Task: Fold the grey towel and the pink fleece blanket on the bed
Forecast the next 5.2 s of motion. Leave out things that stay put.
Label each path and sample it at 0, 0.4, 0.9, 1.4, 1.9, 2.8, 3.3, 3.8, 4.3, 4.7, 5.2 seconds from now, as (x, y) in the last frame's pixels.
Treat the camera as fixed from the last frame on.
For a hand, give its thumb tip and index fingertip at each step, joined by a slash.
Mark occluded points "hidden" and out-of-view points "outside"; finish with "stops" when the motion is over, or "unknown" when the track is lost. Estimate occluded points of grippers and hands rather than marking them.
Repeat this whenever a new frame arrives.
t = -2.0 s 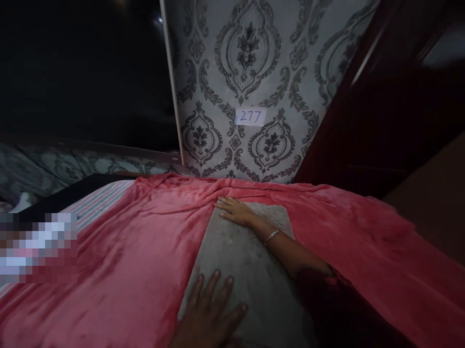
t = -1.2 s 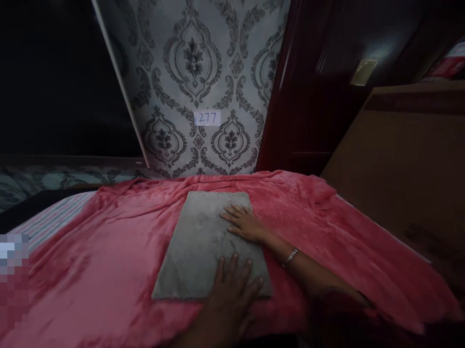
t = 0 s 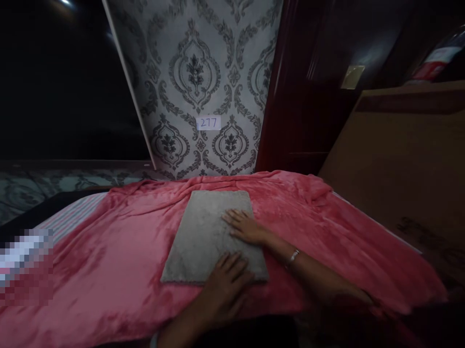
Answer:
folded grey towel: (217, 233) (217, 233) (217, 233) (217, 233) (217, 233) (211, 255) (164, 295) (160, 291) (211, 237) stops
left hand: (239, 293)/(256, 277) (211, 226)/(212, 213) (236, 212)/(231, 202) (206, 267)/(207, 246) (148, 296)/(152, 280) (189, 281)/(182, 263) (109, 327)/(112, 316) (108, 293)/(106, 279) (175, 214)/(172, 213) (191, 208)/(189, 200) (220, 224)/(216, 210)
right hand: (229, 233)/(222, 219) (234, 228)/(225, 218) (235, 208)/(230, 201) (237, 205)/(238, 196) (254, 237)/(247, 230) (256, 261)/(246, 252) (241, 226)/(239, 228) (209, 229)/(211, 228) (252, 223)/(252, 223) (250, 213)/(250, 197) (232, 224)/(230, 211)

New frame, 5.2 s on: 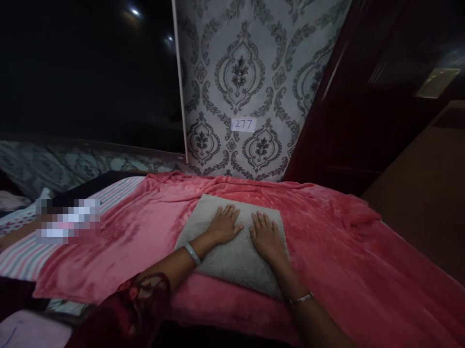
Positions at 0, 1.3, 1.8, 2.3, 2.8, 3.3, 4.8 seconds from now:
left hand: (241, 225)/(238, 210) (199, 242)/(197, 224) (257, 220)/(259, 208) (240, 212)/(235, 202) (228, 222)/(225, 207) (257, 268)/(254, 242) (222, 204)/(221, 198)
right hand: (253, 228)/(253, 215) (253, 228)/(254, 215) (271, 224)/(268, 212) (269, 226)/(268, 215) (274, 228)/(273, 214) (273, 252)/(268, 237) (276, 225)/(272, 216)

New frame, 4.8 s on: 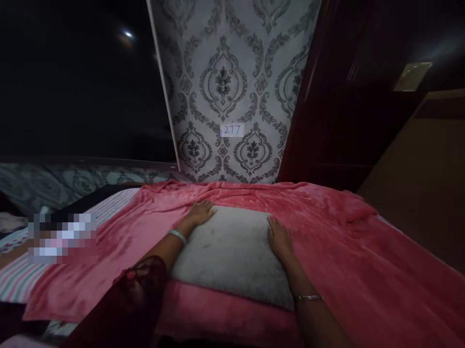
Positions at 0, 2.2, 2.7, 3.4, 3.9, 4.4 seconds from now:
folded grey towel: (232, 251) (225, 244) (215, 269) (219, 270) (222, 268) (222, 262)
left hand: (216, 211)/(216, 205) (186, 255)/(187, 242) unknown
right hand: (271, 228)/(267, 219) (268, 254)/(275, 230) (261, 231)/(258, 225) (227, 230)/(226, 234) (237, 224)/(234, 216) (259, 249)/(256, 251)

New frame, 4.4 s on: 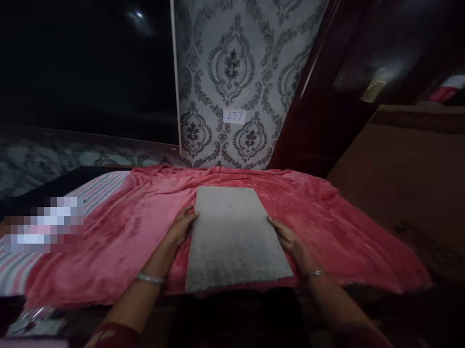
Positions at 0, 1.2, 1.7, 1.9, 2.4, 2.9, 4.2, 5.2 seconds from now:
folded grey towel: (232, 234) (234, 204) (283, 204) (362, 227) hidden hidden hidden hidden
right hand: (264, 221)/(260, 223) (266, 218)/(256, 204) (282, 234)/(280, 202) (383, 264)/(358, 218) unknown

